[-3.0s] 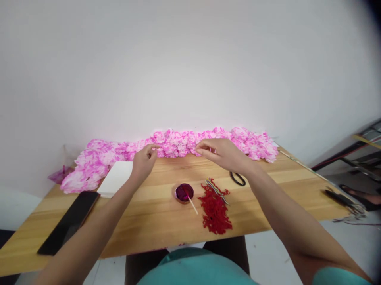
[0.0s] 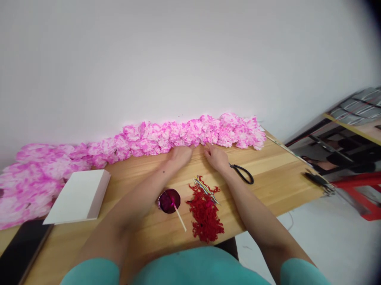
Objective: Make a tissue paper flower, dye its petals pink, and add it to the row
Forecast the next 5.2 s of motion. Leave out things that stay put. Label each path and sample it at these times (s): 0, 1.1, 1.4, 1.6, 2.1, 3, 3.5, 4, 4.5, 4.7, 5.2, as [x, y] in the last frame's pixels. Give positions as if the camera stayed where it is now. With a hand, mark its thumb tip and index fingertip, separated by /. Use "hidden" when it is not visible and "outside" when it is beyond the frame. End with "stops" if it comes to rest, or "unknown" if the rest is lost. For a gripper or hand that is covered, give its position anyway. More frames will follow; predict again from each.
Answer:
left hand: [191, 150]/[192, 146] [190, 149]/[190, 149] [190, 150]/[189, 151] [190, 149]/[189, 150] [191, 149]/[189, 151] [193, 151]/[195, 147] [196, 152]/[197, 154] [198, 151]/[201, 149] [197, 151]/[199, 151] stops
right hand: [205, 150]/[206, 144] [202, 145]/[202, 142] [200, 143]/[200, 143] [200, 144]/[199, 146] [213, 141]/[210, 141] [203, 145]/[203, 144] [222, 142]/[221, 140] [213, 139]/[215, 134] [216, 138]/[217, 140] [215, 136]/[216, 138] [221, 136]/[218, 135]

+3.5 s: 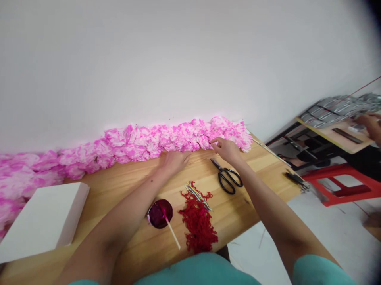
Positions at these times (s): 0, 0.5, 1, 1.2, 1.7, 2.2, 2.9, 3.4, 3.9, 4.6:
left hand: [187, 157]/[188, 158] [190, 155]/[192, 152] [188, 155]/[190, 155] [188, 156]/[190, 155] [188, 156]/[191, 156] [188, 156]/[187, 160] [189, 156]/[191, 156] [188, 156]/[190, 157] [199, 132]/[203, 126] [188, 125]/[192, 126]
right hand: [213, 145]/[211, 143] [204, 142]/[206, 137] [206, 141]/[208, 142] [206, 139]/[206, 141] [212, 140]/[209, 138] [200, 141]/[200, 136] [203, 145]/[204, 140] [204, 144]/[204, 139] [211, 140]/[207, 136] [201, 139]/[197, 141]

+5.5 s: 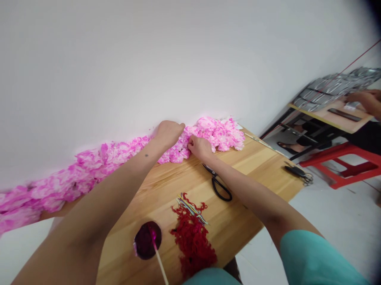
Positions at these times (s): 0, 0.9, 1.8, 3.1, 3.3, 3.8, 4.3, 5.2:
right hand: [191, 144]/[190, 144] [200, 147]/[198, 145] [189, 144]/[190, 144] [192, 151]/[186, 149] [193, 159]/[184, 155] [187, 151]/[187, 151] [181, 167]/[179, 167] [208, 155]/[203, 152]

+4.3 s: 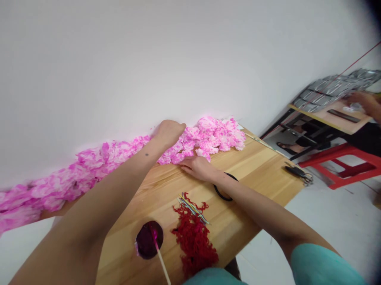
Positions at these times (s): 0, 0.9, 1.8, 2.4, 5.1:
pink tissue paper flower: [203, 154] [203, 156] [196, 146] stops
left hand: [174, 131]/[178, 131] [173, 132]/[178, 133] [175, 132]/[178, 132] [177, 131]/[185, 125] unknown
right hand: [182, 166]/[180, 167] [209, 155]/[204, 152] [196, 147]/[195, 145] [215, 143]/[211, 140] [197, 149]/[193, 148]

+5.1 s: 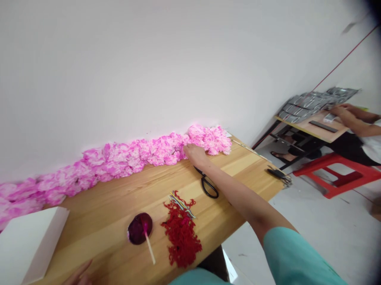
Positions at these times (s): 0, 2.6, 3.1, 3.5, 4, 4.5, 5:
right hand: [188, 152]/[185, 152] [187, 149]/[185, 151] [194, 149]/[193, 152] [197, 148]/[194, 151] [194, 151]/[192, 149] [194, 149]/[193, 152] [188, 149]/[183, 149]

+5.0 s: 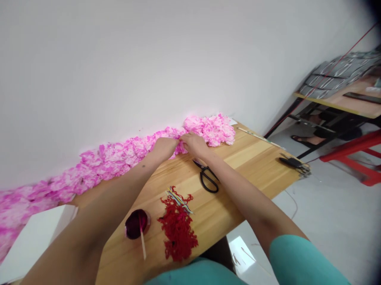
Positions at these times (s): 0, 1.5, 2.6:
left hand: [172, 145]/[175, 145] [168, 156]/[171, 153] [168, 156]/[172, 150]

